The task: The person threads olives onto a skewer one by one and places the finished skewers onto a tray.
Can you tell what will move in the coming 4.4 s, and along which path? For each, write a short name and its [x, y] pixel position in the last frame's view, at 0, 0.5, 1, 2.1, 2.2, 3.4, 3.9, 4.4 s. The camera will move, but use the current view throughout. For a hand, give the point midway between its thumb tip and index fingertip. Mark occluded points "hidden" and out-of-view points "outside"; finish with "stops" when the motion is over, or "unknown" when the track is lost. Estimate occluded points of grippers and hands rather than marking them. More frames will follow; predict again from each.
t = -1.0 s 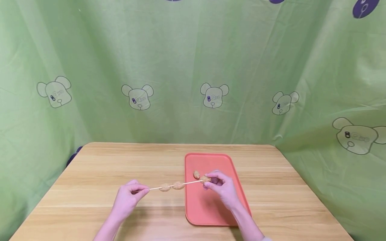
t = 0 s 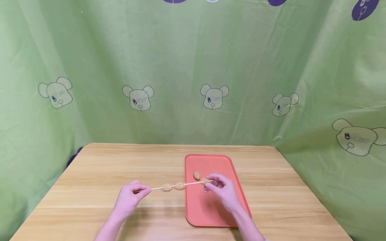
yellow-green olive: [204, 181] [204, 183] [203, 184] [200, 186] [200, 186] [198, 187] [194, 186] [192, 185]
right hand: [215, 180] [214, 182] [213, 184] [210, 185] [210, 185] [208, 186] [216, 180] [224, 172]

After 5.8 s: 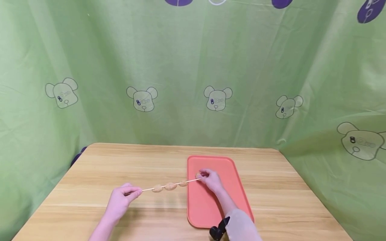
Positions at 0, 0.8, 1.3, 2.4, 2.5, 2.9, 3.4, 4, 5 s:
wooden skewer with olives: [164, 187] [165, 187] [167, 189] [167, 189] [167, 189] [168, 190] [168, 193] [170, 193] [173, 193]
yellow-green olive: [183, 184] [184, 185] [186, 187] [187, 189] [187, 189] [189, 190] [189, 193] [190, 193] [193, 194]
yellow-green olive: [198, 176] [203, 175] [209, 176] [210, 186] [212, 186] [212, 187] [210, 189] [208, 189] [206, 190]
left hand: [153, 190] [154, 191] [155, 191] [156, 190] [156, 190] [157, 191] [157, 192] [158, 192] [162, 193]
right hand: [207, 173] [211, 172] [219, 173] [222, 183] [223, 183] [221, 185] [218, 187] [217, 188] [215, 189]

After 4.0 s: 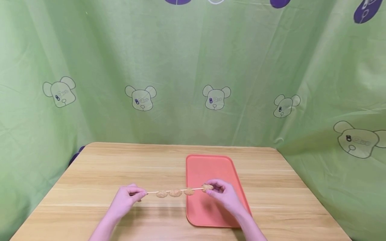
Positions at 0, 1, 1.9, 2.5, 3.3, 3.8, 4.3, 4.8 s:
wooden skewer with olives: [169, 191] [173, 192] [175, 194] [179, 198] [187, 203] [192, 206] [195, 198] [197, 191]
yellow-green olive: [189, 192] [192, 193] [195, 191] [198, 192] [204, 191] [207, 189] [208, 179] [206, 172]
yellow-green olive: [207, 187] [205, 189] [207, 187] [208, 185] [211, 181] [213, 179] [212, 169] [208, 163]
left hand: [157, 191] [161, 192] [165, 196] [169, 205] [180, 217] [188, 224] [195, 215] [200, 207]
right hand: [215, 187] [214, 188] [215, 185] [217, 184] [221, 179] [224, 177] [232, 176] [247, 188]

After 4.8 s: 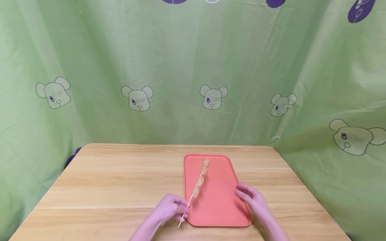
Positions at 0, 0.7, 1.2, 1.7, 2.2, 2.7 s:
wooden skewer with olives: [195, 191] [199, 180] [207, 183] [209, 189] stops
yellow-green olive: [204, 171] [202, 160] [207, 165] [208, 172] stops
yellow-green olive: [206, 163] [201, 152] [207, 158] [206, 165] stops
left hand: [198, 207] [207, 194] [217, 196] [219, 200] stops
right hand: [245, 187] [253, 203] stops

